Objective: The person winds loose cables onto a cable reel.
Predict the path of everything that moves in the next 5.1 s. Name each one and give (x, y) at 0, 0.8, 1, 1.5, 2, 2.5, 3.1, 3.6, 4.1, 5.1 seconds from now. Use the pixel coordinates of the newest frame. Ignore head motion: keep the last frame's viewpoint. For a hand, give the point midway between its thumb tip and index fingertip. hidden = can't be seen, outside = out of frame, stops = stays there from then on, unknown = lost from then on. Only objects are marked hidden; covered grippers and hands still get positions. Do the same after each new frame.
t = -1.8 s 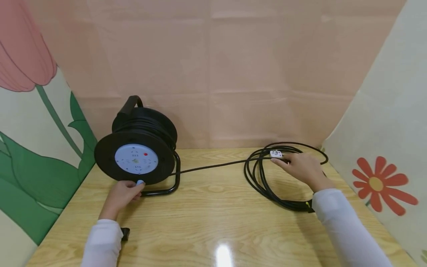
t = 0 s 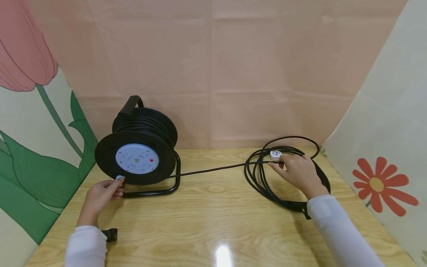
left hand: (133, 183) (122, 175) (120, 173) (114, 166) (111, 158) (111, 153) (121, 142) (129, 137) (139, 135) (159, 139)
right hand: (287, 168) (282, 171) (281, 171) (280, 172) (274, 171) (276, 173) (265, 175) (261, 172) (255, 171) (249, 169)

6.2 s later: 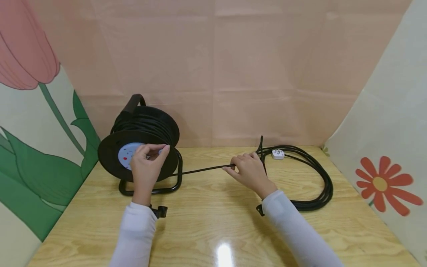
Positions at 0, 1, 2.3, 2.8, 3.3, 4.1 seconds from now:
left hand: (178, 147) (182, 162) (184, 176) (183, 177) (181, 178) (178, 182)
right hand: (239, 169) (223, 171) (211, 184) (213, 186) (265, 161) (297, 157)

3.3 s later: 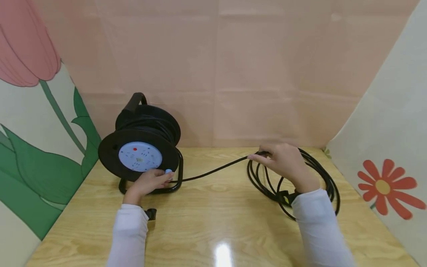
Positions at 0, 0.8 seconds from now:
right hand: (267, 162) (299, 159)

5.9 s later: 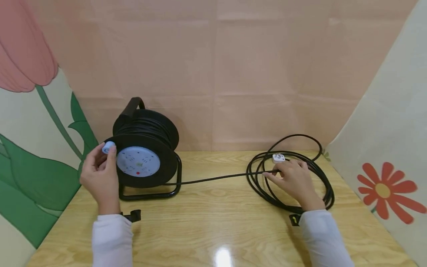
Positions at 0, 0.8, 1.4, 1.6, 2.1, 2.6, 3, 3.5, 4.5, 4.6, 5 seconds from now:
left hand: (120, 145) (139, 143) (161, 146) (168, 148) (178, 154) (179, 156) (179, 157) (182, 164) (180, 182) stops
right hand: (280, 176) (271, 176) (266, 178) (266, 179) (259, 182) (256, 184) (255, 186) (256, 186) (254, 189) stops

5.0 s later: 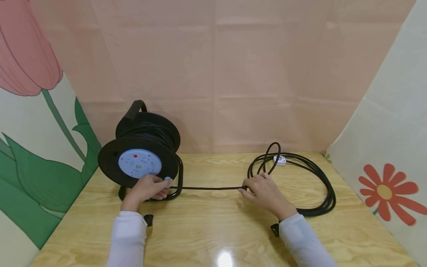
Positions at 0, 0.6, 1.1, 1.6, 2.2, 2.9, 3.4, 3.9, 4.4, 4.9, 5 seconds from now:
left hand: (181, 186) (178, 188) (172, 191) (163, 193) (153, 192) (139, 189) (131, 183) (125, 180) (123, 177) (121, 176) (120, 175)
right hand: (253, 191) (252, 196) (263, 180) (265, 168) (257, 171) (248, 177) (244, 179) (242, 179) (251, 178) (269, 168) (269, 168)

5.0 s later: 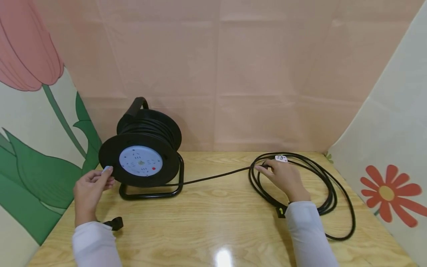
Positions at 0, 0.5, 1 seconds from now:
left hand: (121, 172) (119, 168) (117, 164)

